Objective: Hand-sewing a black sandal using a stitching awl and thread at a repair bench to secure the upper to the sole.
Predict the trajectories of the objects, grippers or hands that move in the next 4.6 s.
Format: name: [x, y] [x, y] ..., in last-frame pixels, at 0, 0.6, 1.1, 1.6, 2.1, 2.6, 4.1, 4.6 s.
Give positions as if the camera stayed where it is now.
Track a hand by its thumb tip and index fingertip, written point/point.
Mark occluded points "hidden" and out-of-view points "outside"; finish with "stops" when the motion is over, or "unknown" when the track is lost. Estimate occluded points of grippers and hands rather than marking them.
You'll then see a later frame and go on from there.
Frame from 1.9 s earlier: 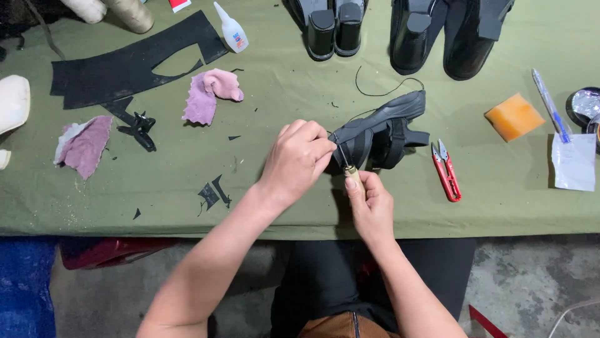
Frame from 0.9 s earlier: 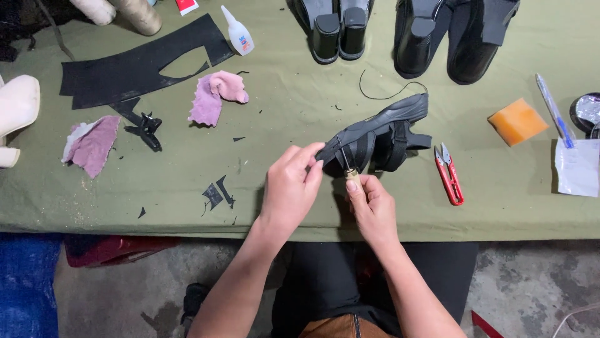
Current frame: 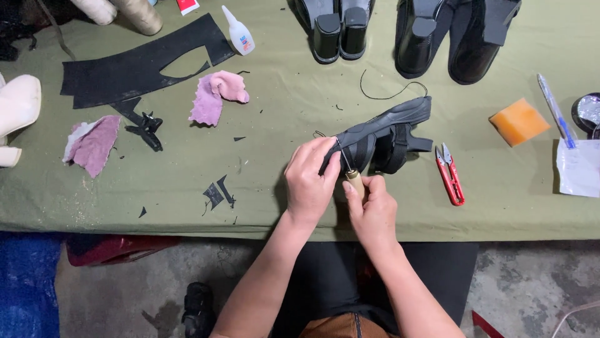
wooden-handled stitching awl: [353, 178] [354, 179] [358, 179] [355, 182] [355, 185] [353, 183] [359, 185] [352, 192]
left hand: [337, 151]/[334, 139] [336, 152]/[331, 145] [337, 153]/[332, 148] [336, 152]/[334, 148] [337, 153]/[335, 150] [333, 150]/[329, 144] [330, 153]/[333, 155] [331, 155]/[332, 158]
right hand: [347, 187]/[360, 184] [347, 187]/[362, 185] [353, 187]/[366, 182] [355, 187]/[354, 193] [354, 190]/[357, 193] [349, 189]/[357, 190] [352, 192]/[366, 190] [359, 195]/[350, 201]

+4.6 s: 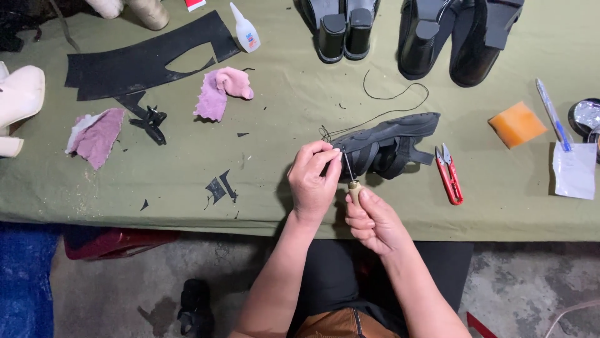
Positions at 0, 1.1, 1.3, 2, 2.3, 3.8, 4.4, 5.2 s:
wooden-handled stitching awl: [354, 189] [357, 188] [361, 186] [359, 191] [365, 184] [365, 184] [358, 190] [368, 182]
left hand: [336, 151]/[337, 153] [336, 150]/[337, 150] [337, 150]/[338, 150] [337, 151]/[339, 153] [337, 149]/[338, 150] [336, 149]/[327, 142] [336, 150]/[330, 145] [336, 149]/[332, 144]
right hand: [362, 192]/[352, 197] [364, 191]/[351, 201] [357, 194]/[366, 194] [369, 193]/[354, 206] [360, 195]/[372, 194] [361, 195]/[374, 193] [370, 194]/[354, 207] [364, 193]/[376, 190]

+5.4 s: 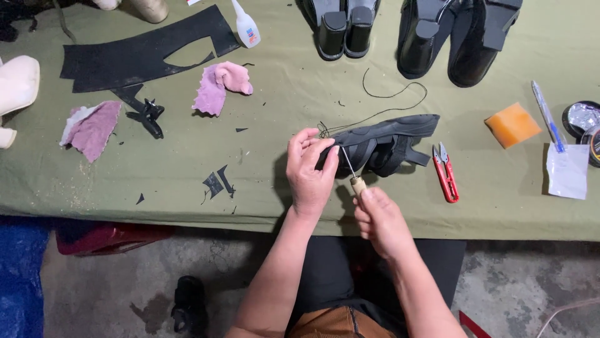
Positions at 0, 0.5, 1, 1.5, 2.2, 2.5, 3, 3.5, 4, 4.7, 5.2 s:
black strapped sandal: [379, 143] [380, 144] [381, 144] [379, 144] [377, 133] [376, 135] [373, 135] [373, 133] [372, 133] [372, 132] [371, 123]
wooden-handled stitching awl: [358, 185] [358, 185] [367, 180] [360, 186] [362, 166] [353, 172] [360, 169] [358, 170] [358, 170] [365, 169] [344, 173]
left hand: [334, 145]/[331, 141] [335, 146]/[332, 141] [335, 145]/[333, 141] [334, 145]/[334, 142] [332, 123]/[332, 118] stops
right hand: [364, 191]/[356, 199] [368, 188]/[354, 205] [363, 191]/[375, 189] [372, 190]/[359, 206] [357, 177]/[371, 179] [363, 177]/[350, 190] [361, 180]/[366, 186] [368, 174]/[353, 183] [363, 181]/[368, 169] [383, 175]/[369, 181] [343, 195]/[337, 188]

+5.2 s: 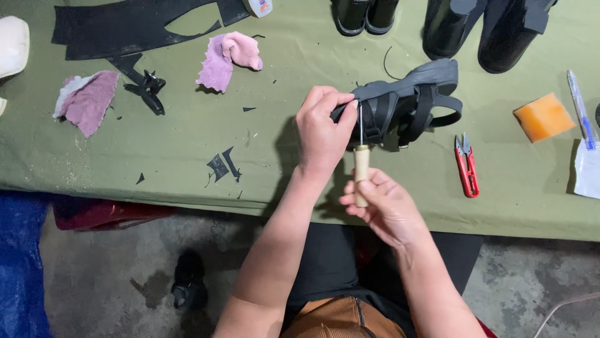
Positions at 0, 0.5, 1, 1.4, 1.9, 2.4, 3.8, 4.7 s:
black strapped sandal: [397, 105] [400, 109] [401, 107] [401, 114] [400, 126] [402, 127] [394, 126] [392, 128]
wooden-handled stitching awl: [362, 160] [340, 160] [341, 160] [365, 182] [510, 113] [488, 112] [491, 119] [491, 119]
black sewing thread: [387, 69] [387, 69] [387, 69] [387, 69] [387, 69] [387, 69] [434, 69] [433, 69]
left hand: [351, 103]/[351, 98] [353, 108]/[353, 101] [351, 107]/[351, 99] [355, 113]/[355, 103] [358, 133]/[354, 104] [342, 127]/[357, 126] [348, 132]/[353, 132] [351, 142]/[353, 141]
right hand: [360, 184]/[351, 175] [327, 172]/[326, 168] [324, 174]/[334, 174] [341, 193]/[344, 188] [502, 136]/[513, 110] [491, 128]/[505, 109] [373, 137]/[379, 114] [378, 146]/[378, 125]

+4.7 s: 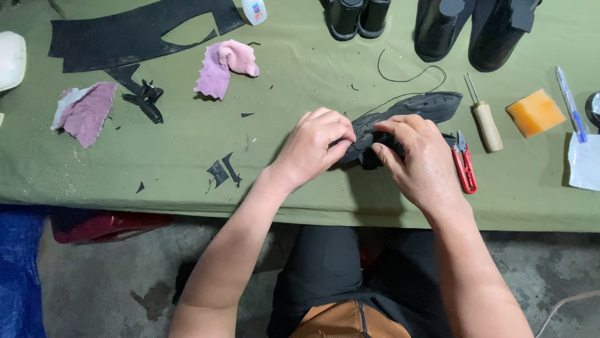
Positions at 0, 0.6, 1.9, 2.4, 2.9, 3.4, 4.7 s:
black strapped sandal: [389, 127] [400, 120] [397, 124] [395, 121] [384, 123] stops
left hand: [350, 142]/[352, 142] [369, 133]/[379, 122] [357, 140]/[362, 114] [355, 137]/[362, 113] [351, 134]/[357, 110] [353, 133]/[355, 109] [354, 128]/[358, 111]
right hand: [376, 146]/[375, 125] [371, 149]/[376, 128] [502, 55]/[482, 65] [477, 58]/[460, 70] [380, 122]/[387, 99] [372, 129]/[372, 113] [380, 112]/[383, 115]

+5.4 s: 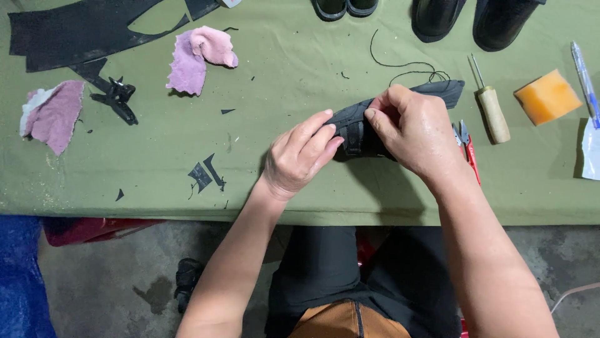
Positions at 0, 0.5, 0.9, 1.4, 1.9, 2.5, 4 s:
black strapped sandal: [375, 122] [374, 124] [372, 124] [364, 106] [359, 99] [365, 121] [387, 119]
black sewing thread: [420, 65] [419, 64] [417, 64] [427, 57] [360, 49] [363, 69] [503, 88]
left hand: [337, 138]/[334, 124] [335, 143]/[340, 136] [330, 135]/[337, 129] [324, 106]/[316, 84] [322, 102]/[313, 69] [325, 126]/[324, 97] [331, 131]/[332, 106]
right hand: [374, 114]/[375, 115] [375, 128]/[378, 128] [372, 122]/[375, 120] [368, 82]/[369, 87] [368, 73]/[367, 78] [368, 96]/[371, 103] [598, 104]/outside

